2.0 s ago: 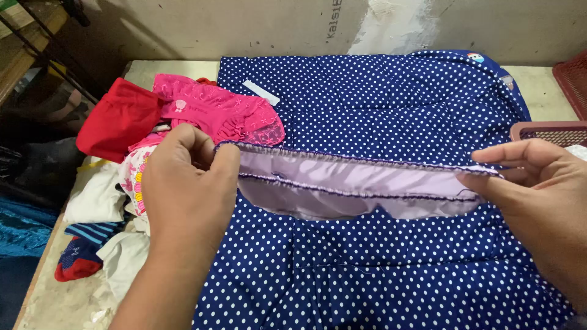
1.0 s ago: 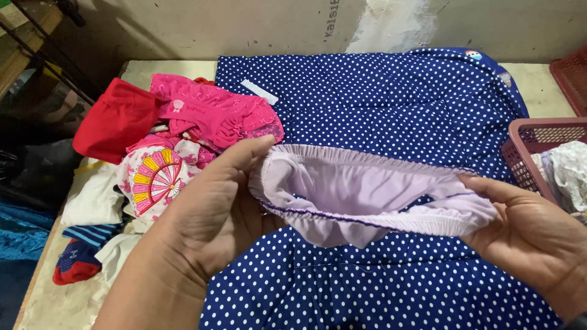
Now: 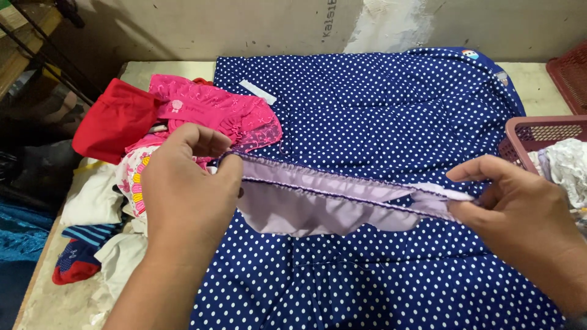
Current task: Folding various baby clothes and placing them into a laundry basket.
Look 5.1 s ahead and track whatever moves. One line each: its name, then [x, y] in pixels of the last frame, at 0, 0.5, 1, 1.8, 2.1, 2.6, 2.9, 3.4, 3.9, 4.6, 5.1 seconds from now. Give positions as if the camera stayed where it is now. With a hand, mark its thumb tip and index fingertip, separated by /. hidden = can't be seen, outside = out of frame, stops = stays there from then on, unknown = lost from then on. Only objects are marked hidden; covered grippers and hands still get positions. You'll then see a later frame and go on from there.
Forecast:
lavender underwear with purple trim: [335, 200] [336, 195] [344, 196] [381, 191] [370, 137] [360, 192] [357, 200] [355, 215] [352, 218] [351, 215] [365, 207]
left hand: [228, 160]/[224, 150] [219, 155]/[231, 147] [226, 159]/[233, 151] [267, 155]/[248, 105] [267, 101]/[234, 37] [288, 203]/[278, 151] [288, 227]/[287, 179] [288, 257]/[285, 227] [279, 252]/[288, 243] [294, 237]/[300, 235] [302, 226]/[307, 220]
right hand: [453, 204]/[462, 179] [449, 197]/[459, 166] [463, 193]/[476, 148] [505, 173]/[503, 157] [500, 90]/[504, 69] [449, 218]/[454, 175] [444, 238]/[450, 204] [433, 263]/[431, 249] [442, 261]/[439, 254] [445, 257]/[441, 245] [468, 236]/[464, 236]

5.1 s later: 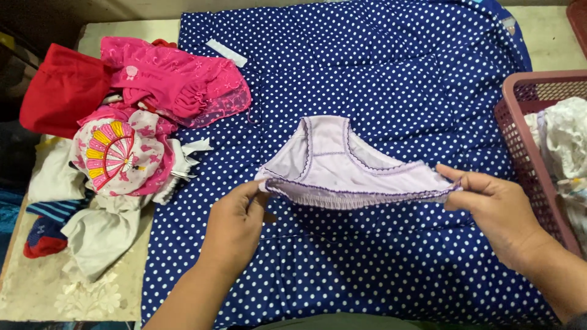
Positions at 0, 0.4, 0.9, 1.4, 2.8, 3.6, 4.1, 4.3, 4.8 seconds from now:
lavender underwear with purple trim: [338, 172] [357, 161] [366, 204] [358, 192] [352, 186] [360, 186] [374, 191] [379, 195] [381, 144]
left hand: [267, 195]/[275, 188] [274, 170]/[287, 167] [285, 222]/[289, 225] [274, 184]/[280, 186] [323, 210]/[321, 160] [340, 177]/[336, 159] [356, 185]/[361, 172] [352, 192]/[357, 182] [356, 152]/[363, 151]
right hand: [448, 200]/[444, 200] [468, 172]/[472, 172] [459, 209]/[458, 209] [435, 171]/[433, 178] [387, 198]/[369, 169] [385, 177]/[368, 144] [388, 188]/[384, 183] [401, 195]/[398, 190] [415, 160]/[415, 144]

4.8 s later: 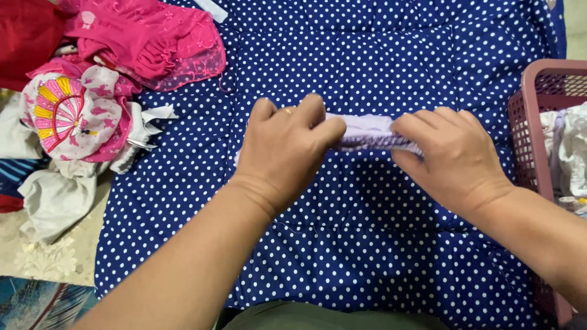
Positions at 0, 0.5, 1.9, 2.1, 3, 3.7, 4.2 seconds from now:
lavender underwear with purple trim: [356, 133] [335, 182] [329, 191] [329, 191] [331, 187] [332, 186] [344, 176]
left hand: [323, 140]/[331, 140] [276, 221]/[257, 203] [253, 233]/[234, 189] [253, 233]/[234, 190] [251, 223]/[232, 194] [274, 200]/[215, 177] [322, 199]/[293, 161]
right hand: [394, 157]/[398, 139] [407, 234]/[411, 219] [378, 185]/[372, 174] [384, 179]/[377, 177] [399, 197]/[398, 193] [411, 190]/[401, 190] [344, 189]/[337, 195]

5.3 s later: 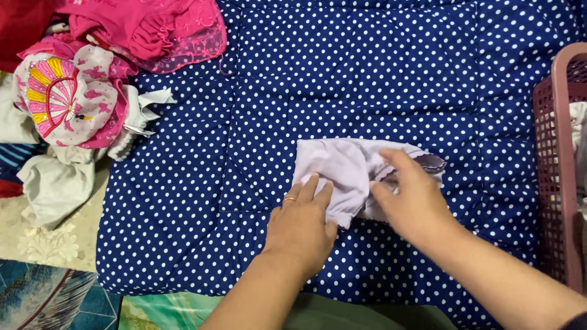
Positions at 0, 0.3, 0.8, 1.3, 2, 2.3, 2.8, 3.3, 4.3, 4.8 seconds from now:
lavender underwear with purple trim: [358, 176] [360, 171] [364, 181] [365, 177] [368, 182] [372, 182] [338, 166] [349, 174] [336, 178] [335, 177]
left hand: [330, 224]/[328, 181] [331, 229]/[323, 186] [322, 243]/[333, 190] [324, 211]/[327, 196] [358, 260]/[374, 209] [375, 260]/[371, 218] [385, 176]/[365, 169] [336, 176]/[324, 160] [315, 199]/[308, 157] [332, 210]/[314, 159]
right hand: [374, 187]/[377, 158] [345, 237]/[330, 190] [424, 195]/[446, 169] [413, 206]/[418, 210] [413, 209]/[418, 215] [422, 197]/[416, 199] [369, 204]/[366, 186] [370, 227]/[363, 205] [361, 251]/[341, 197] [362, 252]/[344, 197]

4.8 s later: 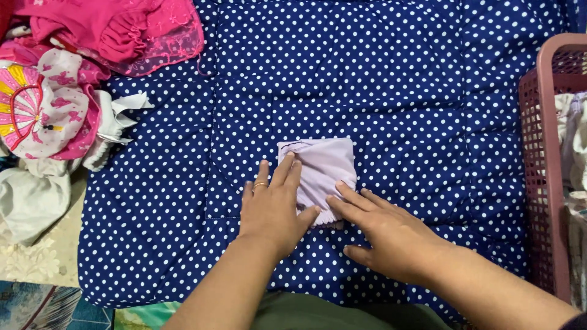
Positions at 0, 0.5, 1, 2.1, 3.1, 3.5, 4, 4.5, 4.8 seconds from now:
lavender underwear with purple trim: [318, 177] [319, 180] [327, 181] [353, 210] [553, 275] outside outside outside outside
left hand: [316, 211]/[296, 159] [315, 204]/[285, 185] [335, 204]/[324, 171] [308, 163]/[335, 181] [559, 303]/[582, 232] outside outside outside outside
right hand: [347, 253]/[327, 197] [348, 255]/[334, 193] [343, 211]/[345, 180] [384, 190]/[362, 193] outside/[546, 237] outside outside outside outside

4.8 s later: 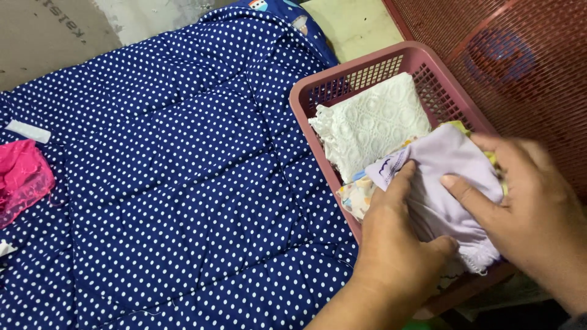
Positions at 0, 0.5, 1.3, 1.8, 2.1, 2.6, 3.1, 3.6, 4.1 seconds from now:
lavender underwear with purple trim: [440, 188] [424, 168] [413, 186] [430, 186] [398, 113] stops
left hand: [452, 243]/[407, 164] [438, 234]/[424, 173] [404, 245]/[371, 171] [319, 260]/[293, 207] [261, 289]/[243, 238] [208, 300]/[189, 254] [99, 311]/[74, 263] outside/[10, 320] outside
right hand: [452, 173]/[474, 146] [405, 218]/[405, 163] [386, 232]/[392, 172] [406, 222]/[417, 159] [380, 232]/[399, 166] [255, 277]/[239, 218] [137, 308]/[126, 254] outside/[44, 284] outside/[52, 282]

